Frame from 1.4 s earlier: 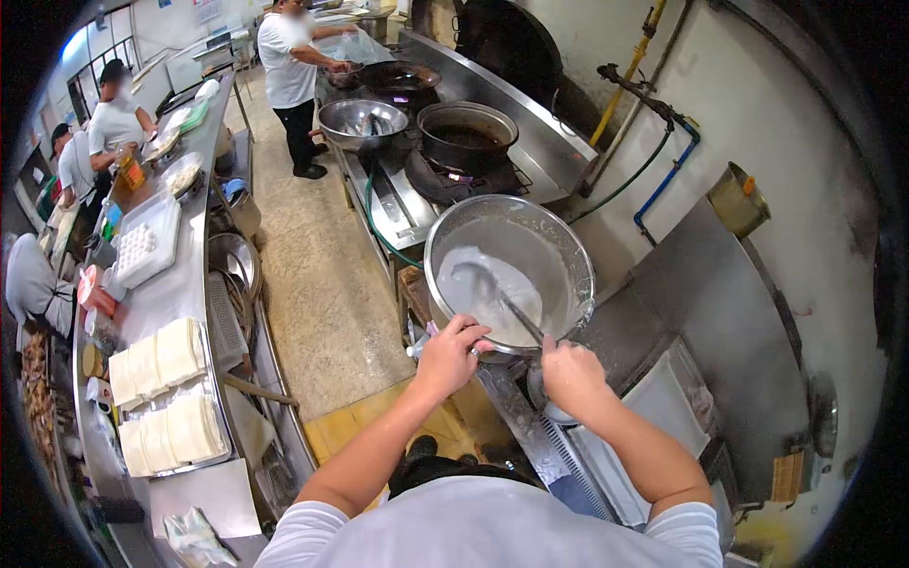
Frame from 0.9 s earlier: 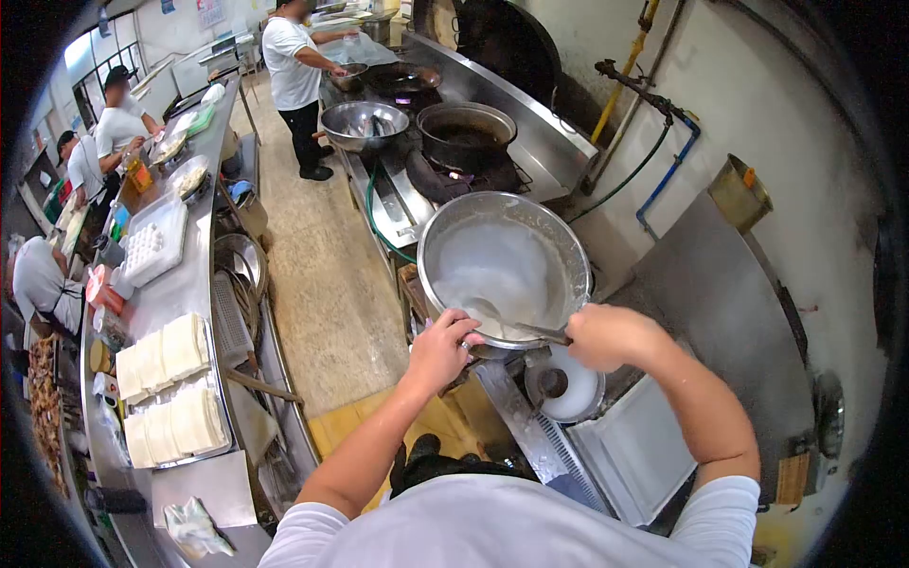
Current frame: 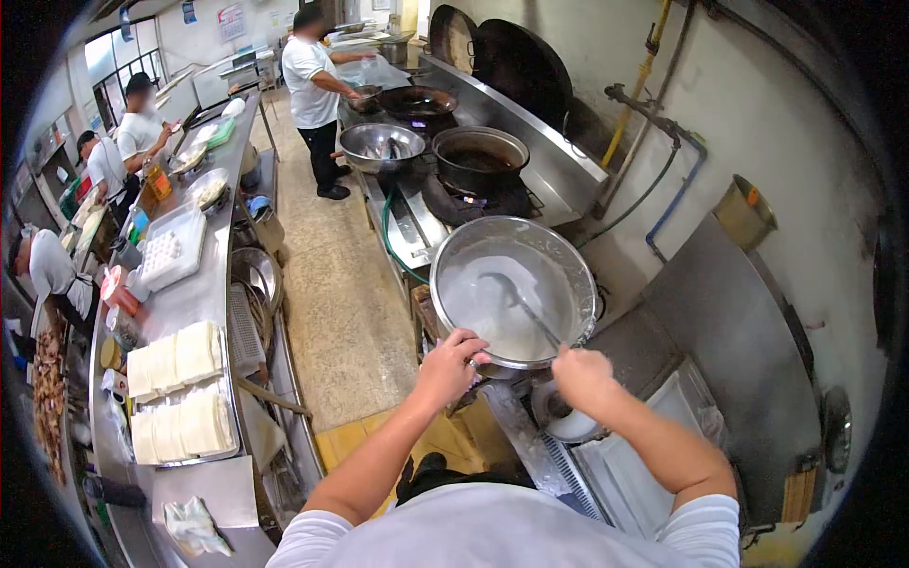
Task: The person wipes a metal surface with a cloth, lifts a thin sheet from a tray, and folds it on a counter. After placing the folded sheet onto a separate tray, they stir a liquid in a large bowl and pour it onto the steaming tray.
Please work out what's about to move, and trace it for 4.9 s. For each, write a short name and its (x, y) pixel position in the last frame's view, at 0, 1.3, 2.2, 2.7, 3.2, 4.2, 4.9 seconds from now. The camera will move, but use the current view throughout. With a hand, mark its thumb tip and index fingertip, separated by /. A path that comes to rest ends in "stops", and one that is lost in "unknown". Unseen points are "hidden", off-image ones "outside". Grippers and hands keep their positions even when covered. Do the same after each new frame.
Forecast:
long metal ladle with wooden handle: (528, 311) (551, 327) (517, 332) (536, 347) (535, 330) (578, 363) (488, 252)
left hand: (479, 358)/(485, 347) (477, 358)/(484, 348) (482, 358)/(484, 347) (477, 358)/(485, 348) (491, 356)/(487, 348) (598, 369)/(613, 364) (499, 238)/(504, 235)
right hand: (566, 375)/(568, 375) (581, 374)/(582, 372) (564, 377)/(564, 377) (577, 369)/(590, 379) (578, 389)/(570, 390) (597, 432)/(595, 414) (560, 420)/(560, 419)

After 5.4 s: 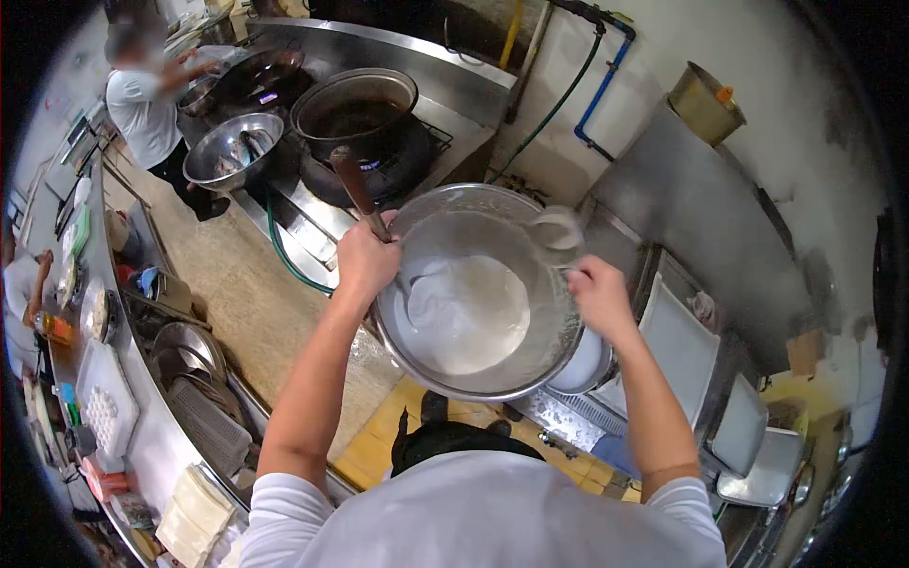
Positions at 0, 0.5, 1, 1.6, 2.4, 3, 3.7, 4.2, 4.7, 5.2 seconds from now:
long metal ladle with wooden handle: (385, 239) (391, 250) (396, 245) (388, 252) (393, 264) stops
small metal measuring cup: (555, 236) (467, 272) (479, 309) (494, 303) (703, 365) (706, 368) (691, 381) (699, 374) (732, 346) (742, 382)
left hand: (393, 238)/(390, 215) (395, 250)/(391, 231) (402, 248)/(395, 232) (407, 244)/(378, 236) (656, 396)/(665, 384) (652, 414)/(658, 405) (635, 410)/(641, 402) (627, 411)/(633, 403) (662, 405)/(665, 389) (681, 354)/(674, 324)
right hand: (574, 276)/(577, 278) (485, 281)/(486, 282) (511, 330)/(511, 327) (537, 320)/(535, 325) (707, 386)/(701, 387) (695, 386)/(694, 391) (683, 400)/(682, 401) (690, 393)/(690, 393) (716, 374)/(722, 360) (719, 413)/(722, 399)

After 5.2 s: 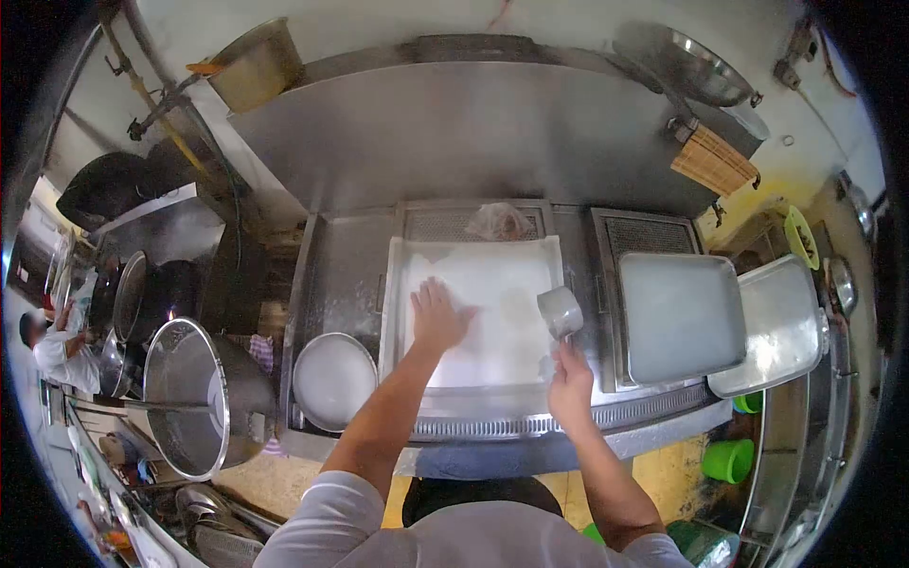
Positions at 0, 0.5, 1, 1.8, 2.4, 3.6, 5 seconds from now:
small metal measuring cup: (560, 311) (574, 310) (539, 341) (337, 400) (320, 400) stops
square steel steamer lid: hidden hidden hidden outside outside outside (409, 560)
left hand: (472, 310)/(437, 283) (520, 334)/(487, 293) (435, 354)/(401, 326) (314, 449)/(306, 439) (323, 532)/(309, 524) outside outside
right hand: (563, 366)/(559, 342) (579, 370)/(575, 341) (558, 394)/(556, 362) (358, 420)/(353, 416) (340, 498)/(335, 489) outside outside

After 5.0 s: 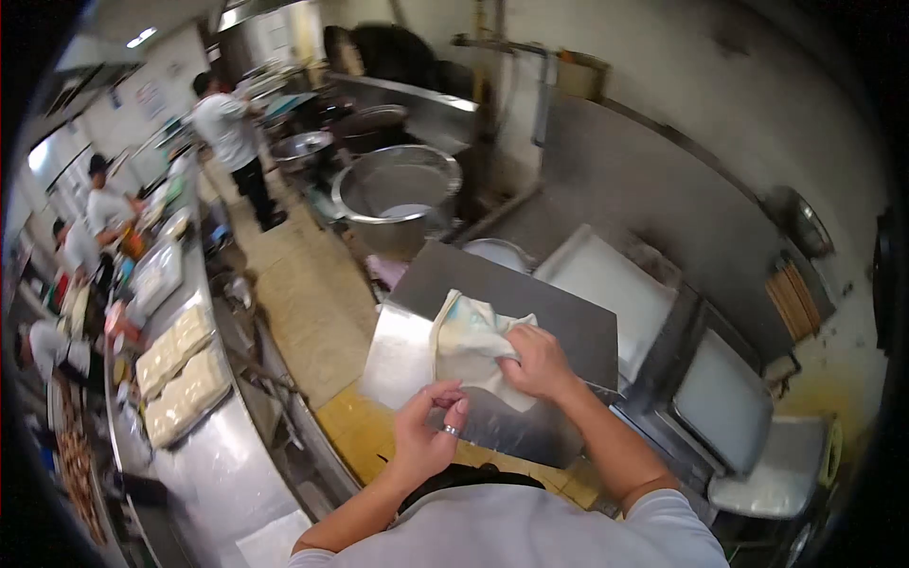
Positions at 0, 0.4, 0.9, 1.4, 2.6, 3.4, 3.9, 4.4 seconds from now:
square steel steamer lid: (494, 348) (621, 342) (622, 285) (613, 276) stops
crumpled white rag with green marks: (476, 345) (630, 320) (642, 258) (628, 248) (625, 258) stops
thin white steaming cloth: (273, 544) (273, 544) (273, 544) (273, 544) (273, 544) (273, 544) (273, 544) outside
left hand: (462, 403)/(457, 383) (564, 359)/(566, 342) (547, 279)/(549, 270) (536, 259)/(537, 252) (527, 296)/(523, 281) (439, 442)/(422, 427) outside outside
right hand: (504, 360)/(508, 343) (644, 332)/(655, 330) (648, 262)/(658, 266) (631, 250)/(645, 254) (563, 297)/(580, 274) (436, 432)/(424, 402) (349, 549)/(328, 530) outside

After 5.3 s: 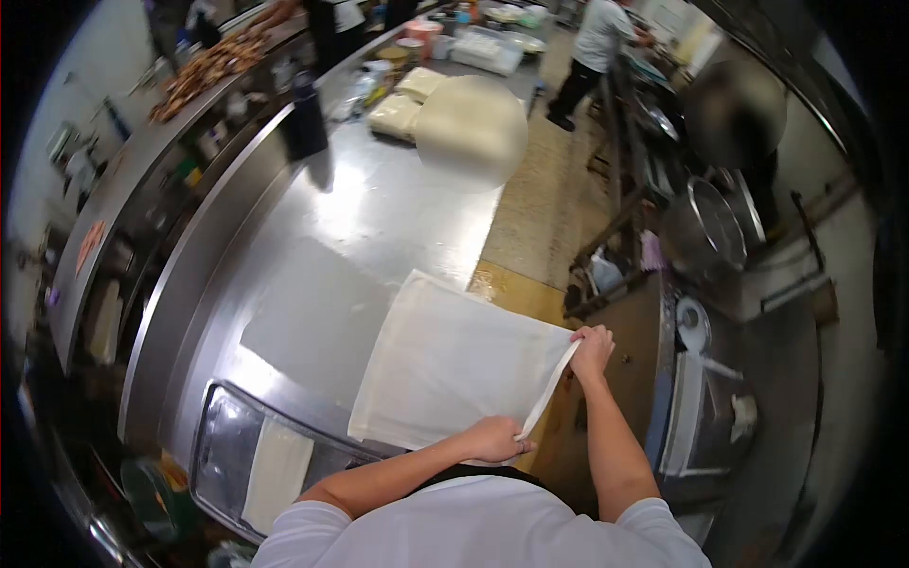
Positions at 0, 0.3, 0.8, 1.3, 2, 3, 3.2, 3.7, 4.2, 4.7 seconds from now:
thin white steaming cloth: (457, 366) (495, 400) (574, 488) (661, 557) (703, 564) (702, 567) outside outside (700, 566) (700, 563)
left hand: (537, 445)/(512, 451) (556, 480)/(541, 486) (595, 481)/(607, 480) outside/(729, 561) (724, 537)/(725, 532) outside outside outside (738, 565)/outside (743, 556)/(747, 561)
right hand: (579, 340)/(574, 340) (627, 397)/(624, 398) (592, 541)/(604, 520) outside outside outside outside outside outside outside

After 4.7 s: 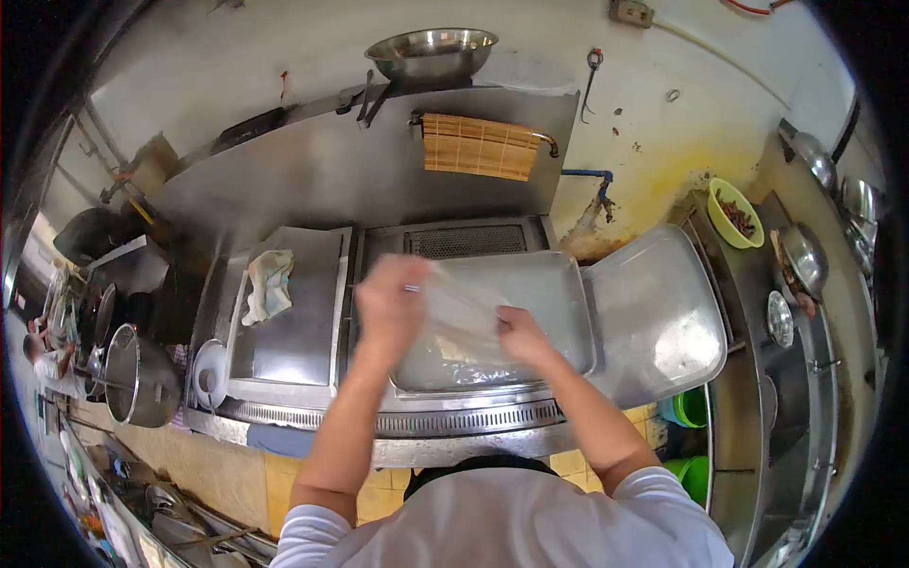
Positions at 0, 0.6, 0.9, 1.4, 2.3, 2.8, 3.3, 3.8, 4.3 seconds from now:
thin white steaming cloth: (462, 315) (448, 325) (473, 339) (461, 319) (469, 333) (465, 336) (488, 350) (493, 334) (469, 354)
left hand: (412, 286)/(421, 270) (364, 290)/(368, 279) (445, 371)/(437, 369) (403, 282)/(414, 261) (436, 305)/(449, 284) (432, 292)/(444, 271) (443, 322)/(421, 303) (532, 247)/(528, 241) (417, 342)/(414, 339)
right hand: (500, 327)/(494, 317) (539, 345)/(537, 339) (536, 358)/(536, 349) (522, 327)/(517, 327) (494, 328)/(487, 324) (494, 332)/(483, 326) (555, 316)/(555, 317) (526, 262)/(510, 246) (544, 348)/(543, 340)

